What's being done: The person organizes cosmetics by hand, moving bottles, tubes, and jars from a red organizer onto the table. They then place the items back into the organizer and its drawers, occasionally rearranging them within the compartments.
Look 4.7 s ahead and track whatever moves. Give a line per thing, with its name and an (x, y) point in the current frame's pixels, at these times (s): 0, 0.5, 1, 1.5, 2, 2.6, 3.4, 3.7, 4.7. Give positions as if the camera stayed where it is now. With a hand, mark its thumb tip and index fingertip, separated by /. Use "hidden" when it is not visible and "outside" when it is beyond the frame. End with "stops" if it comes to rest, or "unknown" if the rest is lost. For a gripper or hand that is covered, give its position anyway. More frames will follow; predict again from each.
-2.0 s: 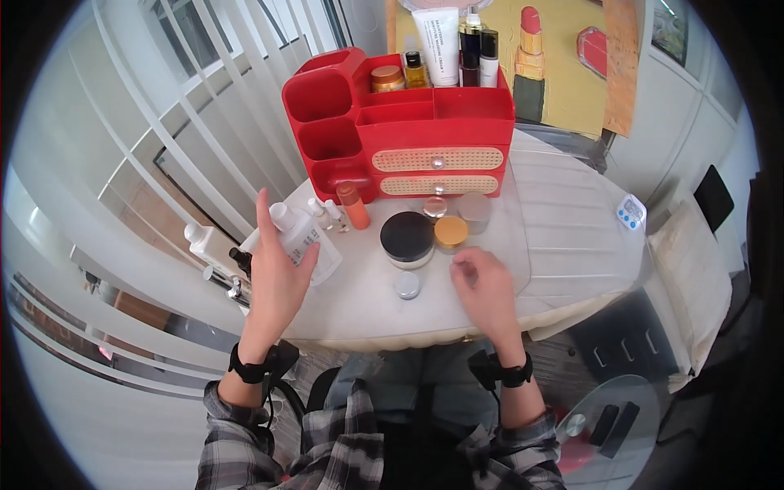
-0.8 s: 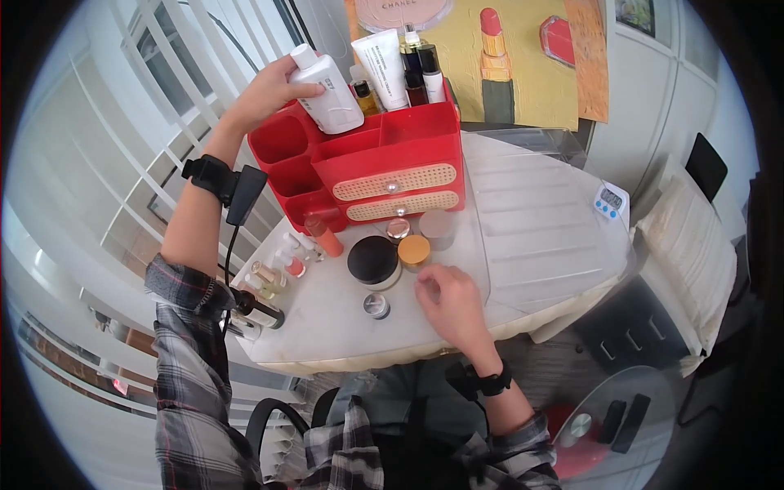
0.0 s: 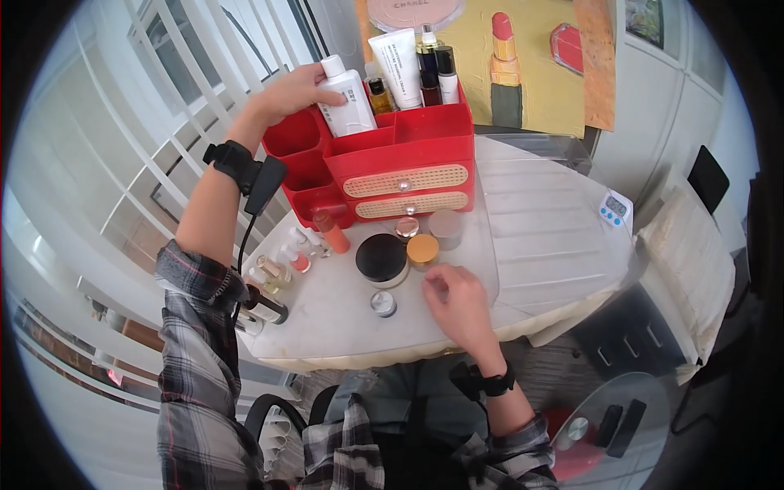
orange cosmetic tube: (331, 232) (331, 232) (331, 232) (331, 232) (331, 232) (325, 235) (377, 104) stops
slim silver bottle: (249, 322) (249, 322) (249, 322) (236, 312) (239, 310) (248, 317) (247, 320) (243, 328) (416, 83)
left hand: (345, 104)/(338, 84) (276, 159)/(270, 128) (212, 320)/(193, 309) (249, 320)/(234, 306) (260, 320)/(251, 321) (264, 324)/(248, 315) (262, 326)/(247, 313) (265, 334)/(253, 323) (265, 329)/(235, 310)
right hand: (429, 285)/(433, 278) (428, 286)/(433, 277) (427, 285)/(431, 277) (428, 283)/(431, 278) (414, 277)/(416, 268) (317, 228)/(320, 214) (368, 106)/(372, 87) (375, 107)/(381, 81) (400, 91)/(430, 81)

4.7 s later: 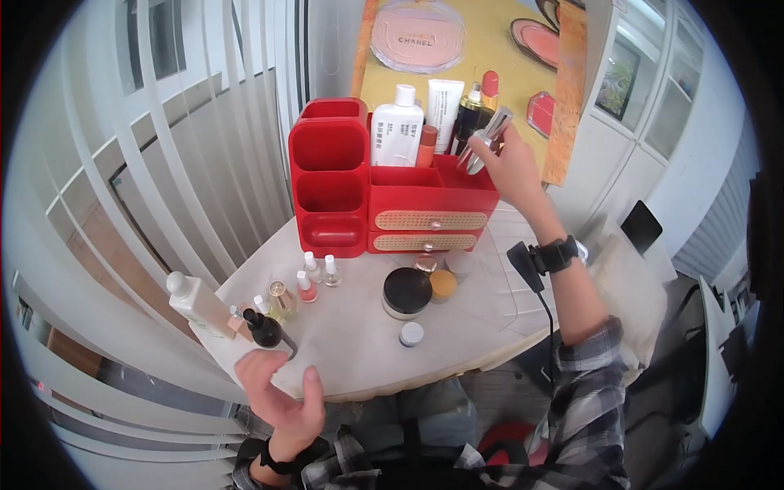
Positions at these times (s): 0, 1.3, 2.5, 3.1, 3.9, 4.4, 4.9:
slim silver bottle: (486, 141) (451, 137) stops
tall white bottle with green logo: (201, 306) (198, 305) (273, 224) (499, 138) (495, 150) (493, 147) (490, 138)
dark spray bottle: (270, 334) (271, 328) (492, 288) (535, 330) (537, 335) (537, 338) (576, 248)
left hand: (311, 371)/(280, 353) (218, 315)/(175, 305) (304, 265)/(269, 212) (509, 159)/(484, 125) (496, 154)/(486, 97) (486, 153)/(495, 111) (473, 171)/(469, 124)
right hand: (470, 142)/(490, 141) (266, 345)/(273, 308) (489, 287)/(503, 275) (533, 333)/(542, 315) (535, 338)/(543, 321) (535, 341)/(544, 323) (566, 253)/(580, 237)

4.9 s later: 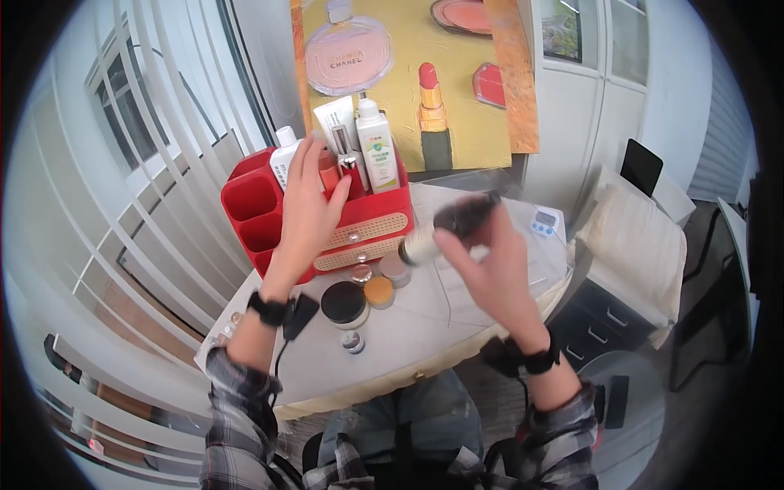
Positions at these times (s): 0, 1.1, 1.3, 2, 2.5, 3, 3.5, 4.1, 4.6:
dark spray bottle: (448, 228) (348, 165) stops
gold-capped glass bottle: (237, 324) (237, 324) (237, 324) (269, 247) (380, 177) stops
square beige foundation bottle: hidden (223, 344) (228, 346) (229, 348) (228, 349) (216, 348) (264, 217) (296, 198) (295, 200)
left hand: (344, 183)/(320, 145) (234, 350)/(204, 333) (235, 347)/(215, 334) (234, 348)/(225, 340) (234, 348)/(226, 340) (222, 348)/(215, 338) (259, 225)/(255, 206) (297, 205)/(287, 183) (252, 254)/(241, 233)
right hand: (433, 238)/(461, 212) (323, 174)/(345, 149) (252, 281)/(255, 258) (270, 234)/(276, 222) (374, 159)/(387, 150) (368, 169)/(381, 155) (358, 312)/(360, 295) (388, 329)/(391, 321) (389, 329)/(392, 323)

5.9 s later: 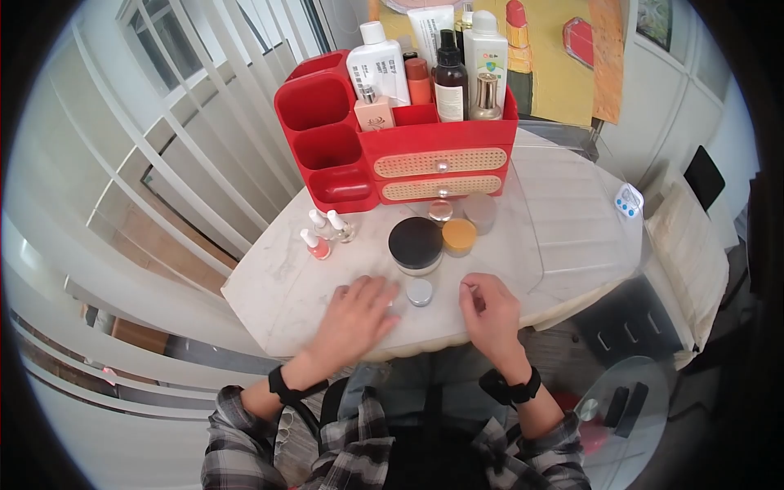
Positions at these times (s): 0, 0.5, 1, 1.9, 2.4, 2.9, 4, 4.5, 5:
pale yellow nail polish: hidden (359, 239) (426, 97) (434, 105) stops
coral pink nail polish: (317, 245) (317, 245) (317, 245) (317, 245) (315, 245) (374, 111) (420, 98) (416, 93) (418, 100)
left hand: (380, 307)/(383, 282) (369, 248)/(368, 229) (420, 95)/(416, 78) (332, 210)/(329, 184) (319, 243)/(311, 230) (370, 104)/(353, 80) (422, 86)/(421, 74) (420, 85)/(412, 67) (421, 94)/(413, 79)

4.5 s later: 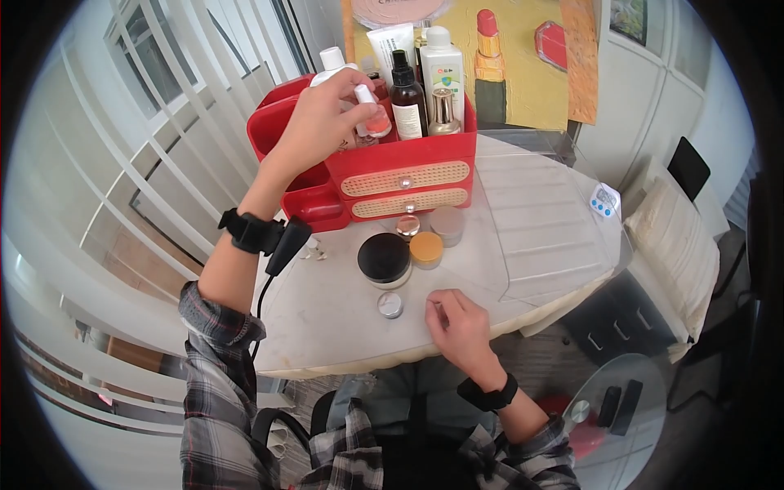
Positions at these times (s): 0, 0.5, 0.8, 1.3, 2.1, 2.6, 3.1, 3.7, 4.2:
coral pink nail polish: (374, 114) (377, 121) (368, 109) (350, 104) (353, 113) (360, 128) stops
left hand: (375, 107)/(368, 90) (376, 116)/(370, 101) (368, 104)/(357, 86) (349, 98)/(342, 81) (352, 105)/(347, 88) (361, 125)/(358, 113) (367, 135)/(368, 121) (349, 133)/(350, 109) (291, 242)/(291, 227)

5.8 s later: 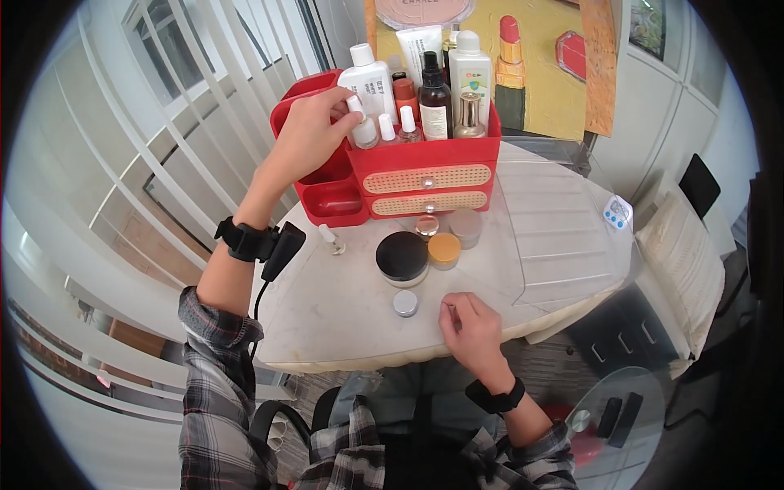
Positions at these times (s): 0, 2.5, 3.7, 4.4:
milky white nail polish: (361, 124) (372, 78) (382, 67) (308, 194)
left hand: (355, 116)/(350, 98) (368, 77)/(358, 64) (379, 64)/(366, 49) (300, 188)/(297, 175)

